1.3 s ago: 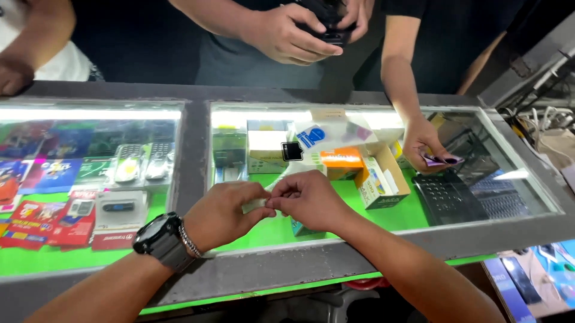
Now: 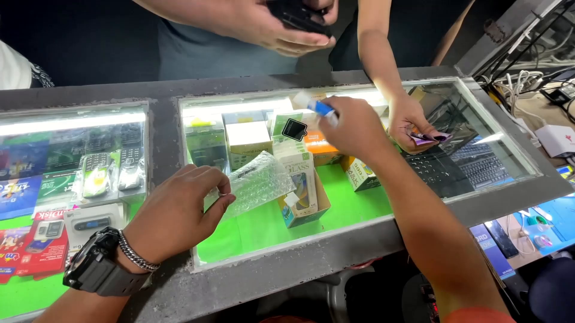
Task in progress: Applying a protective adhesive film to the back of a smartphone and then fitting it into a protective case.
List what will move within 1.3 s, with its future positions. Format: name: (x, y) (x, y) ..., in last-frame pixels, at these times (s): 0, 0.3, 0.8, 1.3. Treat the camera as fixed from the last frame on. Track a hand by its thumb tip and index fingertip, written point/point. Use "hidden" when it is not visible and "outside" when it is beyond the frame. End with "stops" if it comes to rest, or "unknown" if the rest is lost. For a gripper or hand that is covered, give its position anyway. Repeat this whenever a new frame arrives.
clear bubble wrap sleeve: (252, 184) (253, 184) (253, 185) (246, 173)
white packet with blue print: (318, 107) (312, 135) (312, 138) (355, 154)
left hand: (231, 198)/(225, 197) (228, 198)/(225, 200) (230, 199)/(224, 199) (224, 191)/(216, 160)
right hand: (325, 118)/(326, 125) (299, 157)/(318, 110) (306, 153)/(314, 133) (325, 129)/(336, 127)

